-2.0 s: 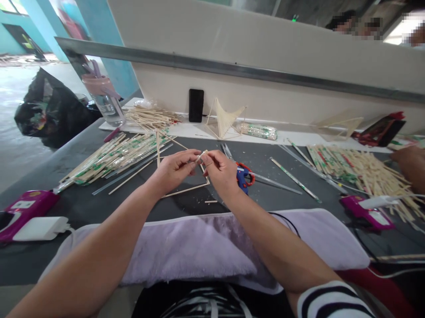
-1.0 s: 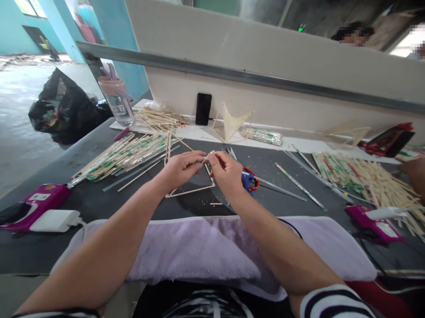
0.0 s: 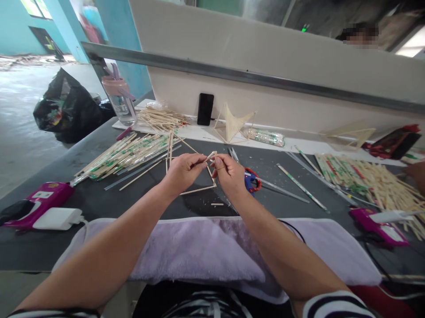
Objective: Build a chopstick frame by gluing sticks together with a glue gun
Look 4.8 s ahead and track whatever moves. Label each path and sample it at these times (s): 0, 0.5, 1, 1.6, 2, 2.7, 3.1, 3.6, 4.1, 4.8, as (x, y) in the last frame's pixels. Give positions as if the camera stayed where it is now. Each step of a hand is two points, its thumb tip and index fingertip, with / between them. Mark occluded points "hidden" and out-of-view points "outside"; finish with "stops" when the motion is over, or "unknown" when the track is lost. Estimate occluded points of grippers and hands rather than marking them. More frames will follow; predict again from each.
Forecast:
left hand: (207, 164)/(210, 163) (208, 165)/(211, 166) (209, 166)/(211, 168) (208, 166)/(211, 167) (205, 163)/(209, 162) (206, 170)/(218, 159) (204, 167)/(214, 148) (213, 158)/(216, 153) (212, 161)/(213, 152) (210, 159)/(207, 158)
right hand: (216, 159)/(210, 160) (214, 161)/(210, 161) (213, 160)/(209, 162) (213, 160)/(210, 163) (212, 158)/(210, 164) (212, 158)/(209, 156) (211, 158)/(215, 148) (211, 156)/(213, 157) (211, 156)/(208, 160) (210, 155)/(205, 151)

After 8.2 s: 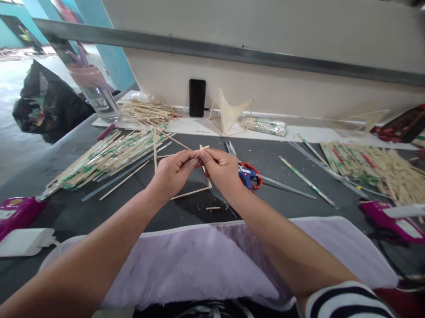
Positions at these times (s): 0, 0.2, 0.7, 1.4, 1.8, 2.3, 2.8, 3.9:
wooden chopstick frame: (183, 168) (183, 167) (183, 167) (185, 163) (185, 161) (185, 162) (185, 163) (189, 160)
left hand: (198, 161)/(203, 159) (198, 162)/(203, 159) (198, 164)/(200, 163) (194, 164)/(199, 160) (196, 160)/(199, 152) (198, 154)/(203, 152) (200, 154)/(207, 152) (204, 151)/(206, 150)

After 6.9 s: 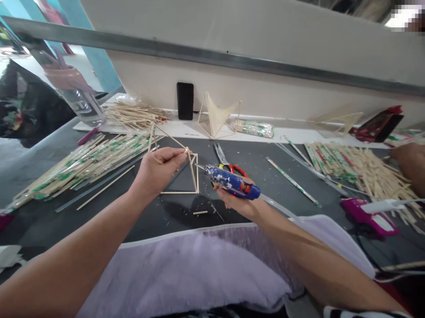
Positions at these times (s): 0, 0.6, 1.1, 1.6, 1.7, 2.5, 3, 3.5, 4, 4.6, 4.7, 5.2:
blue hot glue gun: (231, 183) (229, 181) (228, 180) (227, 181) (227, 179) (229, 181) (226, 188) (225, 185) (225, 185) (243, 166) (241, 170) (235, 171)
right hand: (216, 190)/(217, 190) (213, 187)/(219, 194) (213, 186)/(219, 193) (212, 186)/(217, 192) (211, 186)/(217, 193) (213, 189)/(219, 194) (215, 193)/(220, 197) (216, 191)/(221, 195) (216, 190)/(219, 193) (235, 162)/(233, 168) (234, 161)/(231, 168) (236, 161)/(239, 178)

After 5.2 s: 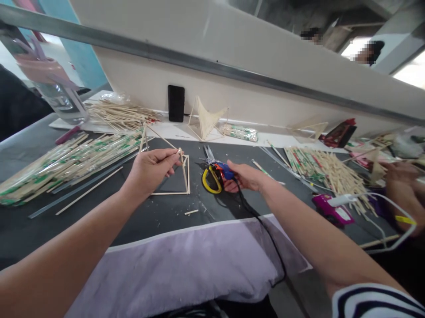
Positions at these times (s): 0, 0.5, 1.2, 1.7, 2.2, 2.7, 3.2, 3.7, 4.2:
right hand: (225, 163)/(228, 179) (188, 167)/(182, 162) (185, 155)/(183, 156) (183, 152)/(179, 154) (183, 153)/(179, 155) (183, 154)/(180, 156) (183, 154)/(181, 157) (184, 154)/(181, 157) (184, 152)/(178, 151)

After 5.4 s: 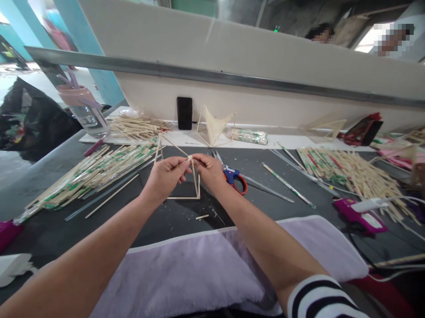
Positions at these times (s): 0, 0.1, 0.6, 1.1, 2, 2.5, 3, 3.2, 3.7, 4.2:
wooden chopstick frame: (177, 171) (176, 171) (177, 171) (177, 171) (169, 174) stops
left hand: (190, 162)/(192, 169) (190, 162)/(192, 169) (190, 162)/(192, 167) (191, 162)/(187, 161) stops

